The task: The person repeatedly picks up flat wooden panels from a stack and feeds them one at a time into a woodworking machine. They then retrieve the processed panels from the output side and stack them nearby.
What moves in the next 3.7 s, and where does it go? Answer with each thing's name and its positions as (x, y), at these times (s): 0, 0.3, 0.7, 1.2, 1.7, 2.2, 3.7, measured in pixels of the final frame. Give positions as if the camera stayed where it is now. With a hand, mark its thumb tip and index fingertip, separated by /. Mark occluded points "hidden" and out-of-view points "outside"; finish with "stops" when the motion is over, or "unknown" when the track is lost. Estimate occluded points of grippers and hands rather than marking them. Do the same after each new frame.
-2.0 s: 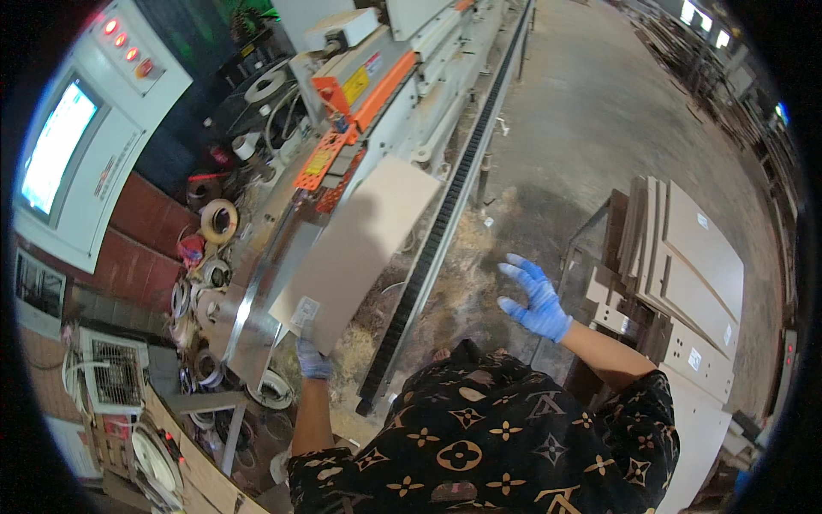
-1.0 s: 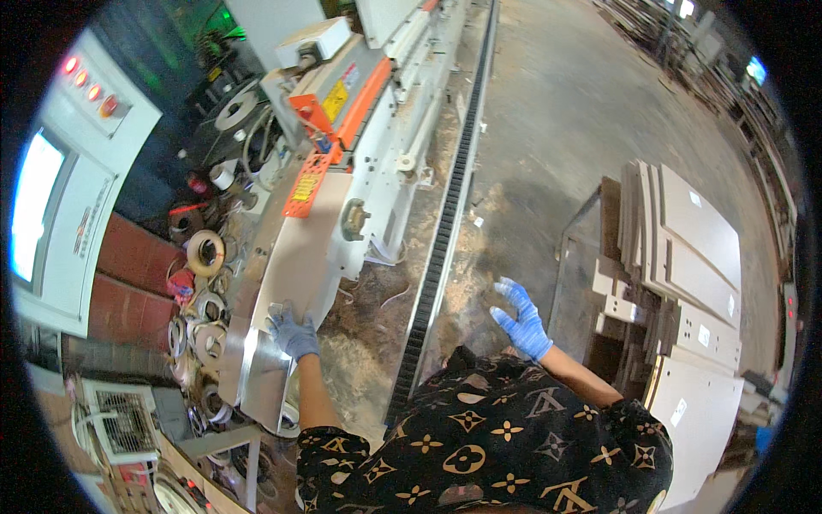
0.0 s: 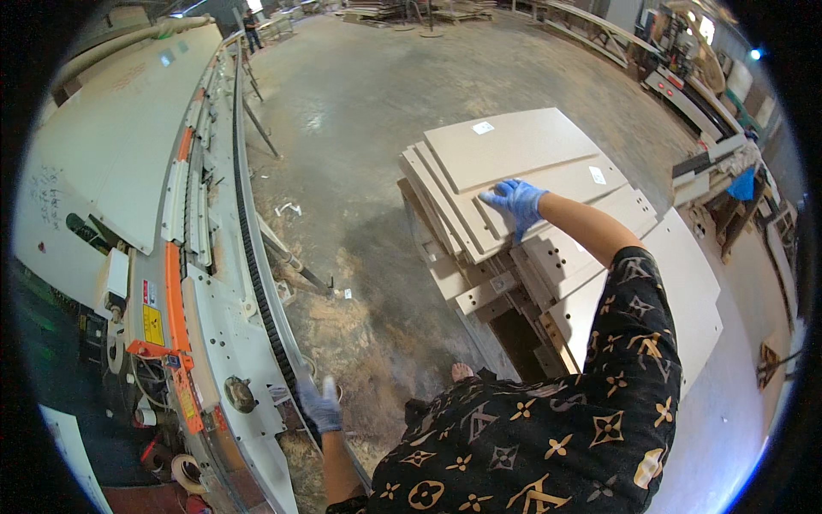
narrow beige panel with end label: (555, 190) (505, 228) (354, 331) (245, 450) (230, 451) (225, 437) hidden
left hand: (325, 377)/(305, 365) (403, 341)/(404, 328) (315, 389)/(321, 377) (279, 504)/(279, 496) (280, 493)/(257, 493) (261, 476)/(244, 480) (342, 330)/(325, 321)
right hand: (516, 249)/(483, 195) (453, 317)/(411, 273) (379, 386)/(339, 356) (379, 400)/(355, 374) (385, 406)/(369, 380) (385, 397)/(373, 369) (550, 140)/(571, 138)

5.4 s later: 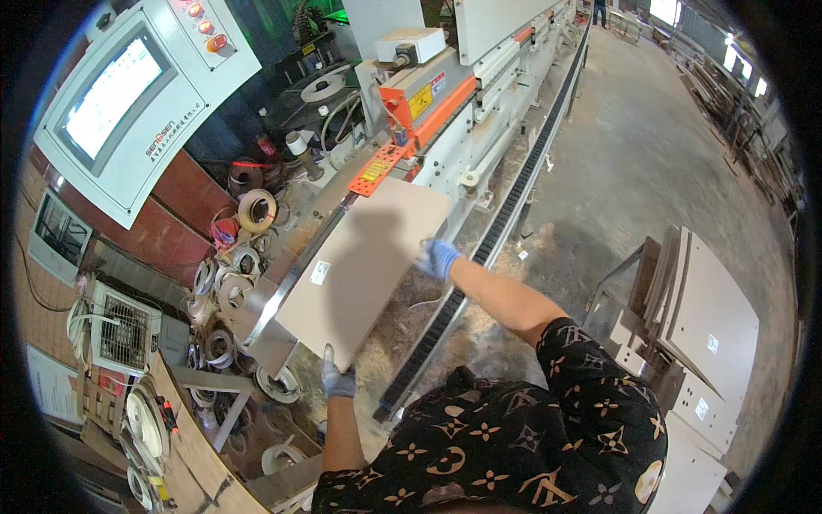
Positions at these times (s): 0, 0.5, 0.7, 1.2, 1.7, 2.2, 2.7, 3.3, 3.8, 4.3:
medium beige rectangular panel with side label: (362, 266) (360, 224) (405, 201) (481, 188) (677, 192) (677, 192) (677, 192) (677, 192) (677, 192) hidden
narrow beige board with drilled holes: (702, 418) (702, 418) (702, 418) (702, 418) (700, 413) (615, 343) (352, 222) (336, 219) (353, 201) (386, 177)
left hand: (324, 346)/(329, 338) (330, 310)/(337, 308) (347, 278)/(354, 279) (374, 253)/(370, 249) (487, 276)/(482, 264) (512, 325)/(525, 314) (307, 274)/(314, 270) (312, 270)/(296, 260) (327, 250)/(312, 242) (367, 201)/(356, 195)
right hand: (427, 241)/(423, 239) (391, 232)/(392, 232) (412, 207)/(414, 212) (647, 349)/(666, 312) (663, 424)/(686, 370) (524, 364)/(524, 311) (434, 343)/(442, 307) (449, 358)/(462, 330) (467, 357)/(482, 333) (527, 389)/(557, 372)

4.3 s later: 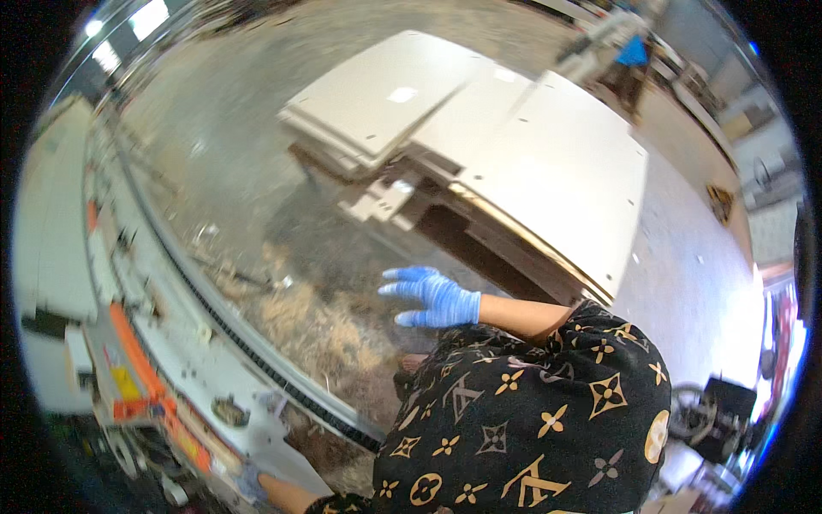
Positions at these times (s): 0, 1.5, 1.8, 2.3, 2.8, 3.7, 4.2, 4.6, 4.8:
large beige panel with grooved edge: (563, 173) (546, 225) (562, 215) (485, 119) (476, 160) (289, 398) (282, 396) (246, 366) (228, 354)
left hand: (232, 452)/(228, 462) (464, 355)/(467, 339) (501, 330)/(476, 304) (489, 111)/(529, 109) (425, 280)/(420, 274) (285, 503)/outside (306, 479)/(316, 494) (260, 438)/(258, 432) (239, 430)/(236, 416)
right hand: (403, 321)/(387, 289) (633, 192)/(620, 184) (672, 163)/(645, 140) (681, 50)/(673, 42) (585, 107)/(578, 108) (315, 301)/(317, 310) (303, 296)/(303, 306) (249, 282)/(250, 291) (230, 279)/(231, 285)

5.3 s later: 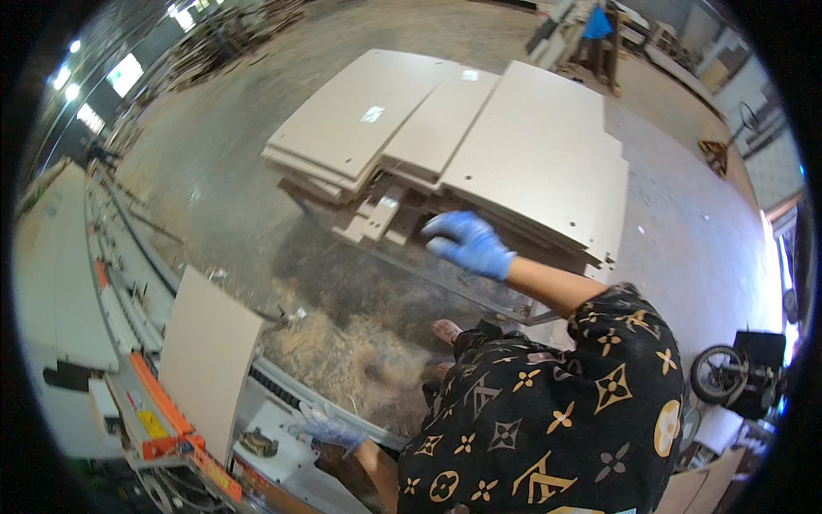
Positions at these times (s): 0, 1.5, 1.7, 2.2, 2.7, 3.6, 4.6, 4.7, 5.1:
large beige panel with two corner holes: (539, 154) (611, 190) (618, 274) outside outside outside outside stops
left hand: (318, 404)/(294, 407) (507, 298)/(496, 288) (468, 387)/(458, 363) outside/(450, 512) outside/(428, 509) (338, 502)/(328, 482) (409, 420)/(392, 411) (414, 430)/(397, 422) (480, 278)/(453, 264)
right hand: (434, 250)/(429, 234) (595, 238)/(578, 243) (597, 260)/(577, 260) (421, 414)/(406, 415) (360, 485)/(346, 458) (273, 448)/(270, 423) (583, 238)/(583, 222) (611, 230)/(608, 221) (587, 205)/(594, 194)

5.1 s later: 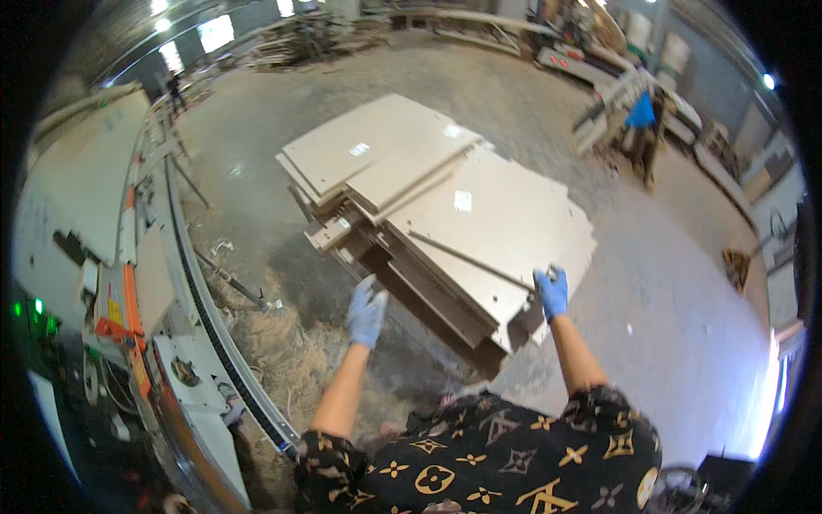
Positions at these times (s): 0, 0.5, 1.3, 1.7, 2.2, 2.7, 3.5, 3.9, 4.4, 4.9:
square beige panel with label: (488, 221) (496, 250) (221, 401) (180, 415) (170, 384) (141, 333) (138, 245) stops
long beige panel with end label: (414, 162) (414, 162) (414, 162) (414, 162) (414, 162) (414, 162) (412, 168) (392, 176) (257, 283) (176, 422)
left hand: (384, 293)/(371, 276) (438, 296)/(423, 285) (246, 456)/(248, 443) (231, 448)/(232, 440) (249, 463)/(250, 462) (253, 469)/(252, 468) (248, 397)/(242, 390) (263, 356)/(258, 345) (277, 358)/(236, 363) (228, 460)/(208, 465)
right hand: (537, 272)/(550, 264) (563, 318)/(564, 302) (272, 374)/(270, 363) (226, 391)/(226, 392) (233, 379)/(226, 374) (183, 338)/(187, 334) (385, 207)/(405, 189) (375, 200)/(371, 208) (267, 324)/(267, 318) (200, 445)/(199, 441)

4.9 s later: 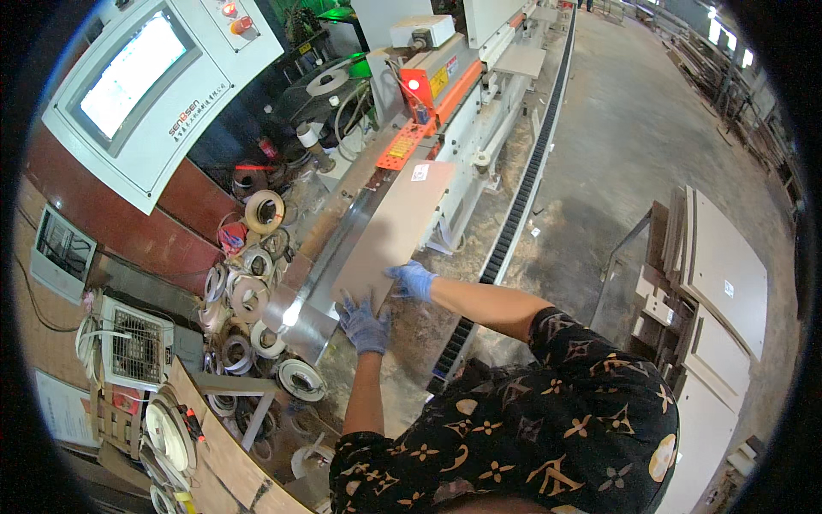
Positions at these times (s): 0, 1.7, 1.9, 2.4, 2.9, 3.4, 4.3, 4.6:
small narrow beige board: hidden (729, 345) (697, 345) (445, 232) (363, 208) (367, 196) (401, 147) hidden
left hand: (389, 308)/(366, 287) (546, 318)/(546, 292) (614, 343)/(613, 326) (408, 283)/(412, 278) (351, 247)/(327, 240) (367, 228)/(353, 221) (408, 174)/(391, 161) (470, 238)/(465, 217)
right hand: (385, 271)/(386, 262) (687, 363)/(706, 313) (647, 363)/(663, 306) (579, 345)/(587, 311) (537, 359)/(549, 333) (518, 354)/(530, 333) (618, 369)/(643, 355) (680, 355)/(700, 331)

